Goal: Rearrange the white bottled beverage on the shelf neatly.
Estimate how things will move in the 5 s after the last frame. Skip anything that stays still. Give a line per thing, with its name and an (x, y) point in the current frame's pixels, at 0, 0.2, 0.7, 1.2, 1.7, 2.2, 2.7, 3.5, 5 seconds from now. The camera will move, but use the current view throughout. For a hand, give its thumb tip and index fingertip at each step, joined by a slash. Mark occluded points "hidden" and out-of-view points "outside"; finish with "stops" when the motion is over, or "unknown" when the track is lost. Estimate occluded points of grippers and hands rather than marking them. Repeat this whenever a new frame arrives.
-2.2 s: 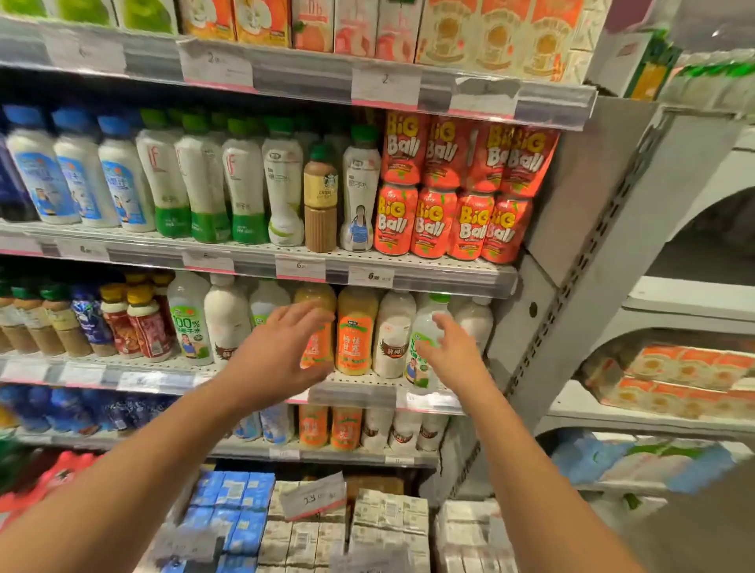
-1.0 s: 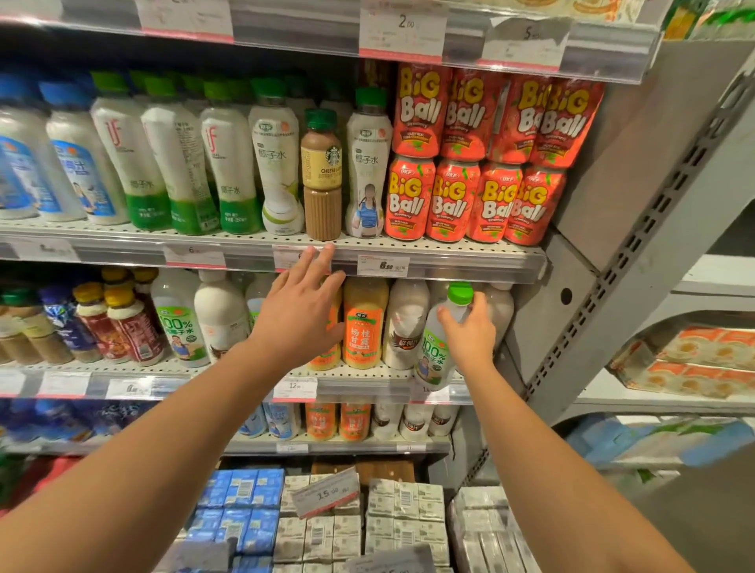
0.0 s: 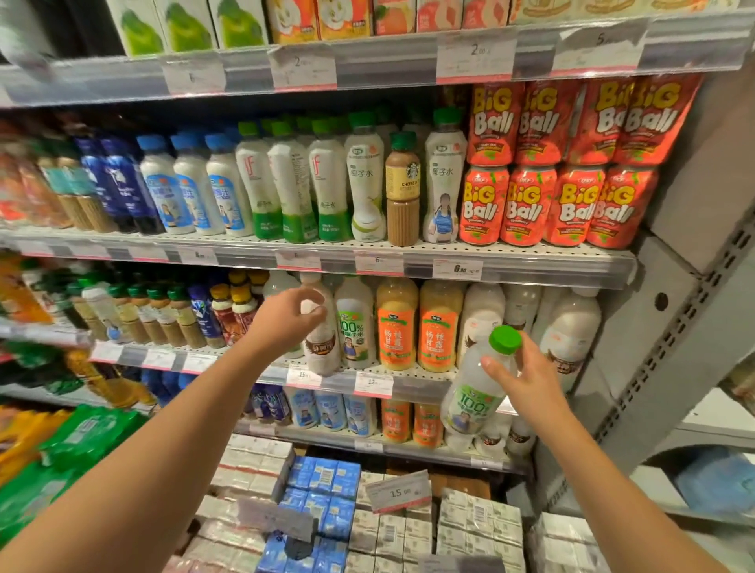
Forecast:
clear 100% coconut water bottle with green cap: (479, 384) (451, 382) (428, 373) (424, 374) (372, 358) (307, 331) (290, 322) (308, 323) (317, 315)
white coconut milk bottle with white cap: (320, 331) (320, 331) (309, 319) (305, 319) (299, 323) (212, 331) (182, 344) (214, 351) (367, 371)
left hand: (327, 309)/(326, 302) (316, 323)/(314, 311) (306, 314)/(291, 288) (322, 322)/(300, 297) (322, 332)/(298, 302) (241, 350)/(211, 310) (212, 362)/(187, 319) (239, 377)/(221, 327) (276, 318)/(270, 301)
right hand: (482, 359)/(490, 339) (453, 359)/(460, 339) (431, 352)/(438, 336) (428, 352)/(438, 333) (379, 333)/(386, 318) (307, 310)/(318, 293) (285, 301)/(296, 285) (319, 285)/(325, 293) (350, 397)/(390, 360)

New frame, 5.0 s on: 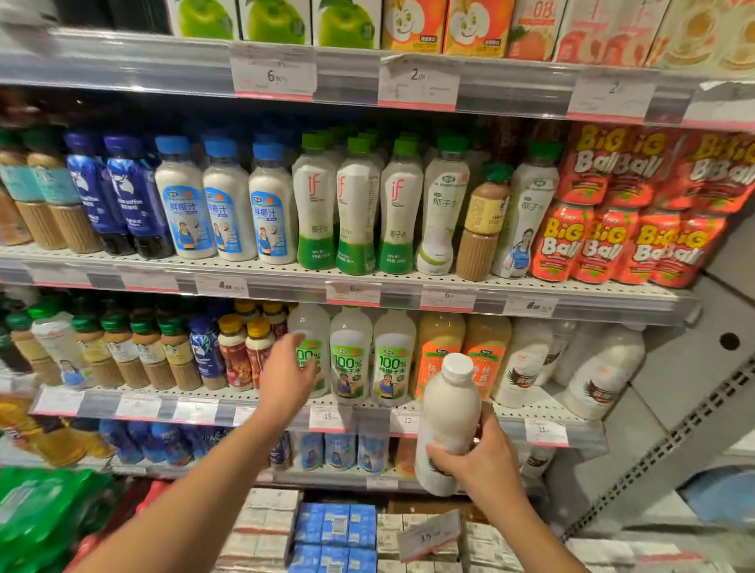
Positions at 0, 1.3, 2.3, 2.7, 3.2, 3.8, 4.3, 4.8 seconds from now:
white coconut milk bottle with white cap: (448, 423) (523, 412) (568, 371) (567, 367) stops
left hand: (317, 359)/(305, 337) (385, 361)/(386, 345) (508, 343)/(513, 312) (512, 344)/(513, 317) (538, 362)/(533, 334) (527, 335)/(531, 351) (552, 317)/(520, 326) (547, 320)/(516, 329)
right hand: (427, 453)/(464, 406) (501, 433)/(536, 403) (551, 374)/(581, 364) (549, 377)/(587, 382) (561, 397)/(588, 405) (561, 389)/(586, 398) (559, 386)/(583, 394) (558, 385)/(582, 392)

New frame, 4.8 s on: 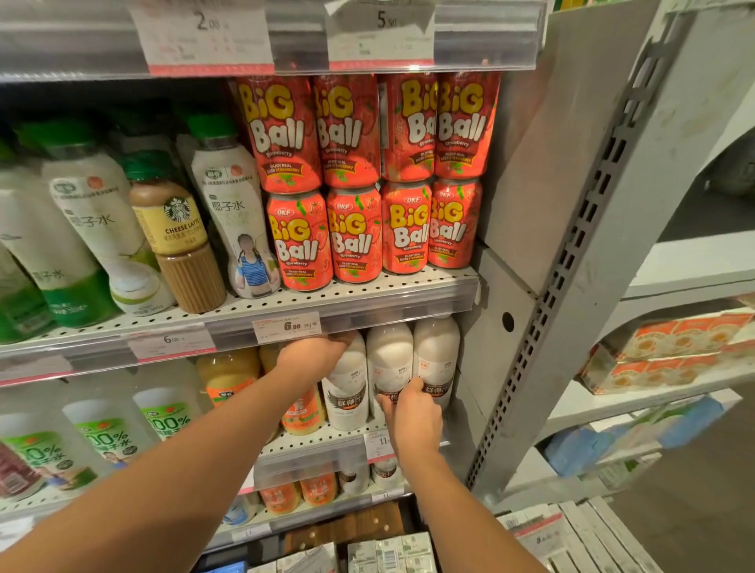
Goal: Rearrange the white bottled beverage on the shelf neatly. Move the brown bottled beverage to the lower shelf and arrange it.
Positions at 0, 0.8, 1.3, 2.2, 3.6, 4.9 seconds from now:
brown Starbucks latte bottle with yellow label: (176, 234) (176, 234) (176, 234) (176, 234) (130, 305) outside
left hand: (349, 326)/(330, 338) (321, 374)/(322, 355) (186, 396)/(177, 354) (105, 443)/(112, 393) (73, 433)/(86, 389) outside
right hand: (383, 393)/(411, 392) (375, 418)/(387, 398) (299, 397)/(303, 386) (174, 322)/(186, 311) (39, 297)/(66, 249) outside

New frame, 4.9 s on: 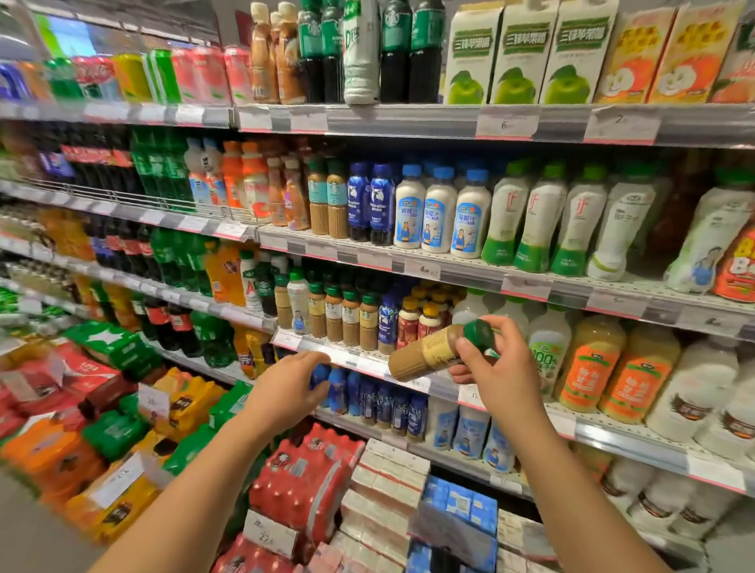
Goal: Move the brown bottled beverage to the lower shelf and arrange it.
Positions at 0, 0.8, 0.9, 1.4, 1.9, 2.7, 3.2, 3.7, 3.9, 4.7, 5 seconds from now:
brown Starbucks latte bottle with yellow label: (436, 351) (349, 321) (356, 324) (352, 330) (293, 342) (293, 304) (300, 306) stops
slim white coconut water bottle with green cap: (298, 302) (295, 297) (297, 298) (284, 315) (242, 328) (209, 309) (208, 314) (207, 314) (207, 315) (217, 317) (232, 320)
left hand: (329, 381)/(330, 356) (294, 290)/(294, 269) (300, 288)/(301, 272) (278, 307)/(283, 295) (240, 312)/(239, 298) (212, 293)/(211, 278) (211, 299)/(213, 285) (210, 300)/(213, 285) (211, 301)/(214, 286) (223, 300)/(224, 285) (244, 298)/(242, 283)
right hand: (460, 339)/(475, 321) (336, 292)/(364, 296) (351, 304)/(364, 296) (355, 311)/(366, 302) (286, 324)/(297, 311) (276, 284)/(290, 275) (284, 284)/(298, 280) (290, 284)/(302, 282) (290, 283)/(302, 282) (282, 289)/(290, 282) (230, 309)/(255, 297)

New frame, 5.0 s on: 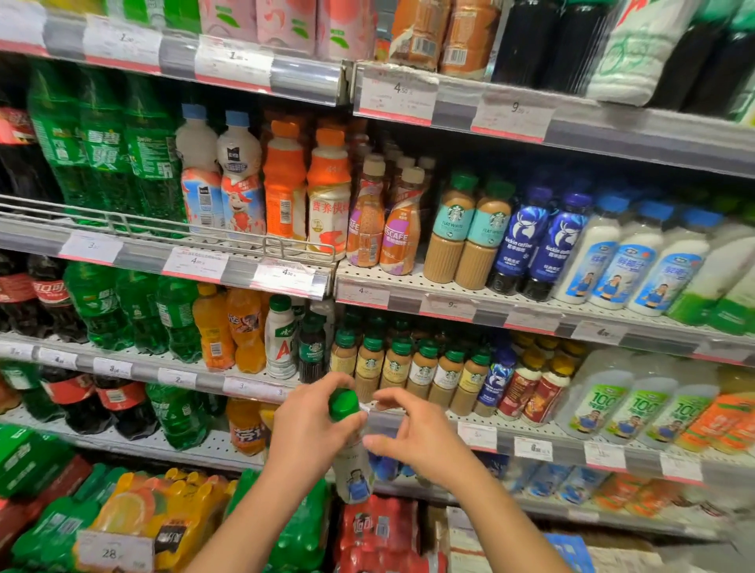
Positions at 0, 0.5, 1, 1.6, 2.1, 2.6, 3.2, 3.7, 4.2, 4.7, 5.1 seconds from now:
slim white coconut water bottle with green cap: (350, 451) (457, 457) (608, 488) outside outside outside outside outside outside outside outside
left hand: (369, 412)/(356, 384) (479, 434)/(455, 402) (621, 444)/(592, 421) outside outside outside (727, 388)/(716, 347) (747, 389)/(726, 347) outside/(739, 337) outside/(738, 340) outside/(744, 373)
right hand: (359, 442)/(370, 399) (440, 484)/(460, 455) (587, 512)/(590, 473) outside outside outside outside outside outside outside outside

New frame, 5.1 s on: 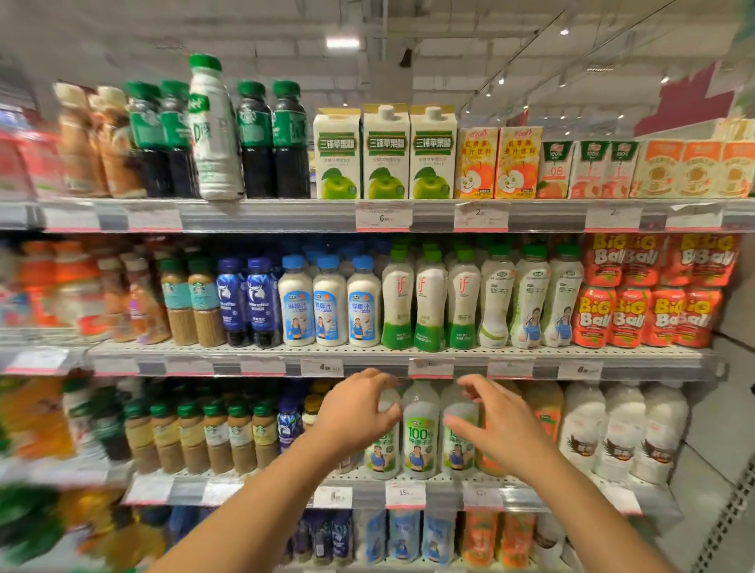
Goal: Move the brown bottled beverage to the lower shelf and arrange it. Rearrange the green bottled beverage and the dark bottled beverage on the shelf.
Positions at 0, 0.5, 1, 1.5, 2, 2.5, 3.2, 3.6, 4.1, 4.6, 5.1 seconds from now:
white AD calcium milk bottle with green cap: (214, 130) (214, 130) (214, 130) (214, 130) (216, 129) (234, 125) (232, 129) (198, 252) (167, 381) (146, 413) (134, 429)
left hand: (402, 403)/(398, 382) (226, 461)/(234, 446) (56, 485)/(87, 462) (75, 403)/(110, 372) (154, 383)/(141, 325) (153, 395)/(152, 344) (158, 396)/(153, 344) (158, 394)/(157, 348) (42, 509)/(50, 499) (65, 438)/(55, 401) (112, 403)/(82, 424)
right hand: (443, 415)/(453, 380) (297, 451)/(306, 422) (142, 471)/(164, 443) (114, 420)/(146, 400) (171, 167)/(216, 155) (191, 176)/(238, 155) (174, 188)/(221, 175) (137, 304)/(178, 282) (117, 440)/(169, 403) (95, 455)/(135, 439) (92, 468)/(129, 442)

